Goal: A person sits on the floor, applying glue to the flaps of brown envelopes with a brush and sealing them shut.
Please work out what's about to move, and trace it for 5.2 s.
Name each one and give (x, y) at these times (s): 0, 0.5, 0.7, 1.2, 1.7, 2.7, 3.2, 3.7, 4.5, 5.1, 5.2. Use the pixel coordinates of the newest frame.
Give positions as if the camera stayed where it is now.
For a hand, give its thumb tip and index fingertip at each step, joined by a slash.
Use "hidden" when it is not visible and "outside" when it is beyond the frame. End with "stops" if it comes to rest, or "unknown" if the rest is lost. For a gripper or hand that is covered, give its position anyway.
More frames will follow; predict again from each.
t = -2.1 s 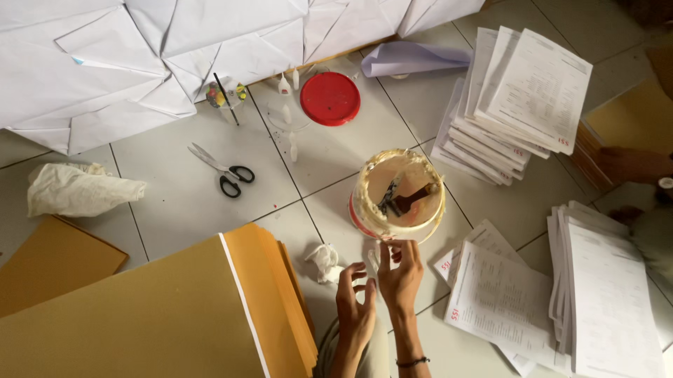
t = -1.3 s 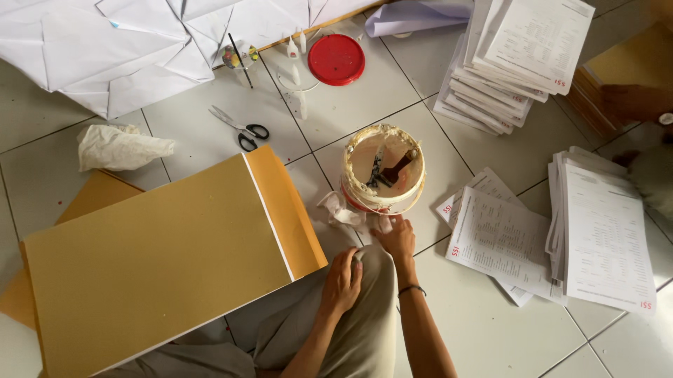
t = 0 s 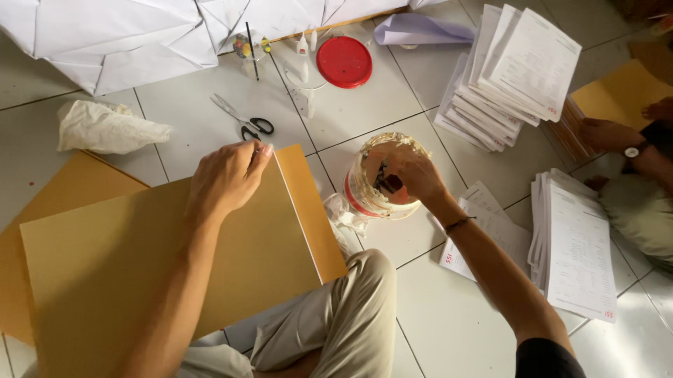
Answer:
red plastic lid: (344, 62) (344, 62) (344, 62) (344, 62) (349, 82) (328, 137) (347, 169) (436, 271) (404, 258) (393, 257) (393, 257)
left hand: (265, 151)/(262, 161) (269, 149)/(262, 162) (269, 148)/(263, 163) (273, 158)/(267, 164) (272, 164)/(262, 170) (269, 156)/(256, 168) (266, 155)/(257, 170) (267, 153)/(247, 177) (272, 151)/(246, 178) (273, 149)/(251, 171) (274, 149)/(249, 173)
right hand: (406, 179)/(403, 172) (389, 214)/(390, 193) (367, 193)/(370, 176) (332, 112)/(336, 101) (341, 113)/(341, 103) (328, 154)/(328, 147) (359, 203)/(364, 197) (451, 310)/(463, 277) (417, 286)/(417, 281) (394, 306)/(408, 296) (389, 309)/(406, 310)

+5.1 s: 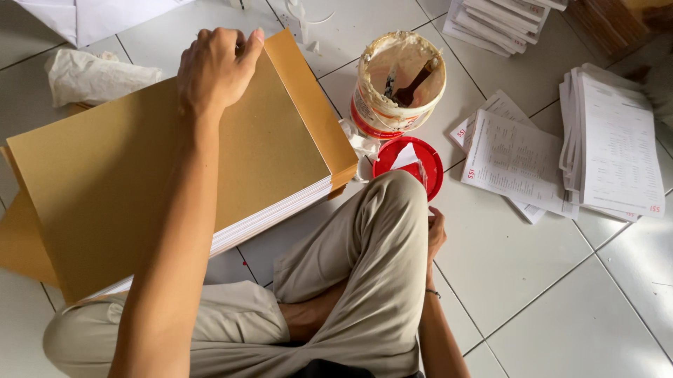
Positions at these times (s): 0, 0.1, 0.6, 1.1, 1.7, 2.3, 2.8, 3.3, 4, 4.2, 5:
brown-handled glue brush: (415, 84) (415, 84) (415, 84) (415, 84) (413, 97) (416, 78) (437, 74) (477, 72) (471, 67) (468, 60) (413, 101)
left hand: (259, 32)/(241, 67) (260, 33)/(239, 69) (259, 33)/(236, 71) (264, 32)/(242, 75) (260, 34)/(252, 74) (258, 28)/(251, 67) (260, 29)/(252, 66) (260, 29)/(234, 63) (260, 30)/(232, 64) (259, 29)/(232, 63) (261, 29)/(254, 66)
right hand: (416, 220)/(431, 209) (411, 221)/(430, 220) (404, 222)/(419, 229) (443, 138)/(442, 136) (417, 67)/(414, 73) (416, 75)/(419, 73) (456, 70)/(457, 69) (504, 64)/(500, 83) (494, 61)/(503, 81) (492, 54)/(498, 69) (420, 104)/(418, 103)

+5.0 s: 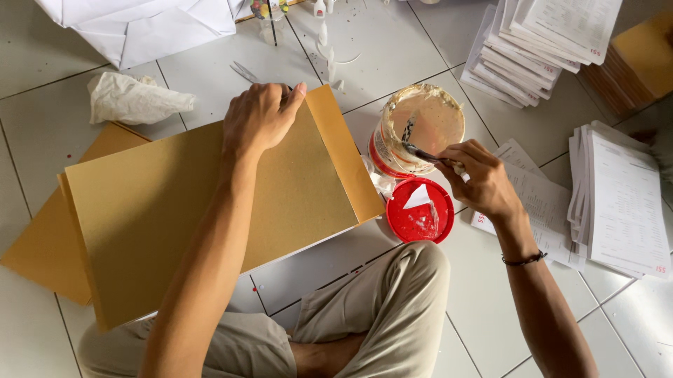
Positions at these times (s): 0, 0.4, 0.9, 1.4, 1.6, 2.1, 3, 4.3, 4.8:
brown-handled glue brush: (432, 159) (473, 139) (495, 186) (445, 217) (440, 217) (437, 227) (431, 224) (488, 153) (398, 143)
left hand: (302, 88)/(288, 114) (300, 88)/(286, 114) (302, 87)/(271, 119) (303, 86)/(273, 118) (303, 84)/(273, 115) (304, 84)/(271, 115) (304, 84)/(273, 114) (292, 87)/(281, 111) (296, 86)/(285, 118)
right hand: (439, 163)/(438, 162) (502, 132)/(494, 140) (527, 189)/(520, 202) (464, 217)/(461, 217) (449, 219)/(448, 218) (433, 236)/(433, 229) (430, 226)/(428, 223) (530, 140)/(536, 155) (413, 127)/(406, 135)

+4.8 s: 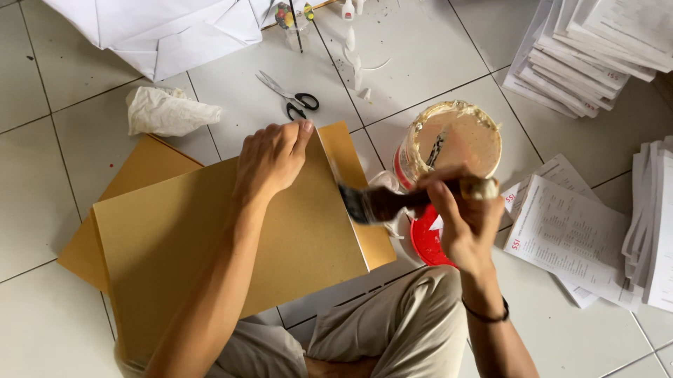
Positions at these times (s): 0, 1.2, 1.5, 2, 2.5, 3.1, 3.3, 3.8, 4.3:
brown-handled glue brush: (410, 198) (472, 248) (452, 288) (444, 250) (400, 113) (392, 146) (386, 104) (413, 141) (406, 178)
left hand: (307, 122)/(298, 151) (306, 123)/(288, 145) (306, 123)/(290, 143) (306, 123)/(293, 155) (296, 119)/(284, 158) (294, 114)/(287, 150) (286, 112)/(284, 147) stops
right hand: (428, 181)/(420, 186) (512, 242)/(496, 242) (477, 282)/(463, 281) (473, 225)/(463, 231) (435, 97)/(417, 101) (418, 117)/(405, 130) (416, 87)/(402, 93) (449, 126)/(433, 133) (437, 143)/(425, 154)

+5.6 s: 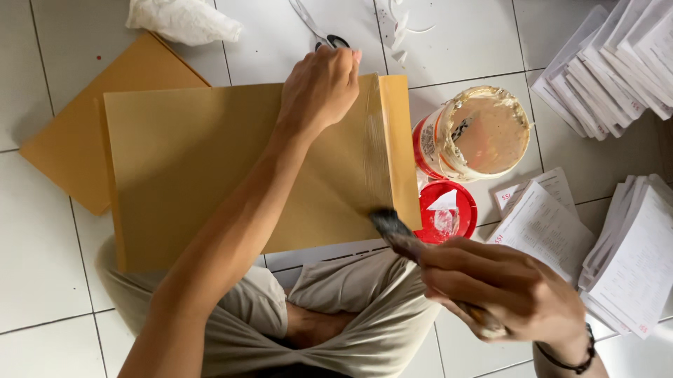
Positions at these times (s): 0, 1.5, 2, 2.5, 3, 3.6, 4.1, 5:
brown-handled glue brush: (431, 262) (425, 54) (407, 31) (400, 26) (427, 168) (447, 220) outside (473, 120)
left hand: (352, 55)/(330, 83) (351, 44)/(341, 69) (327, 15)/(333, 52) (326, 16)/(333, 51) (330, 15)/(329, 54) (332, 20)/(328, 58) (326, 15)/(328, 55) (324, 18)/(333, 47)
right hand: (441, 299)/(433, 286) (439, 1)/(436, 41) outside/(421, 15) outside/(404, 12) (454, 141)/(445, 150) (471, 194)/(466, 200) outside (509, 93)/(497, 107)

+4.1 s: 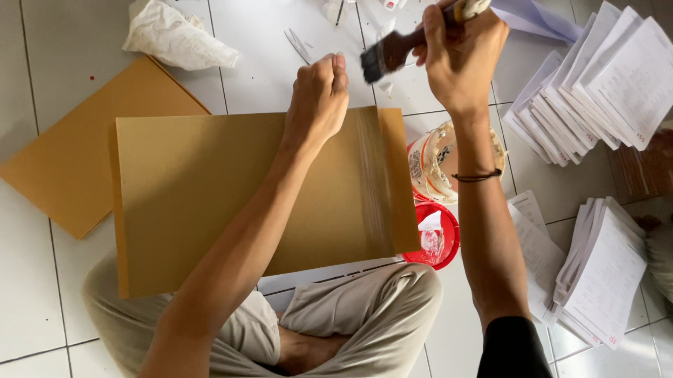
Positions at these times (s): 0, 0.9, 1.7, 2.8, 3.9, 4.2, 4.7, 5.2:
brown-handled glue brush: (419, 38) (469, 155) (466, 251) (468, 150) (456, 174) (460, 271) (462, 245) (450, 212)
left hand: (337, 57)/(337, 91) (335, 59)/(341, 84) (349, 66)/(351, 88) (356, 68)/(357, 90) stops
right hand: (427, 2)/(425, 35) (501, 134)/(489, 145) (503, 254)/(485, 255) (496, 138)/(480, 142) (489, 177)/(471, 174) (495, 269)/(507, 279) (470, 247)/(467, 247) (453, 205)/(457, 210)

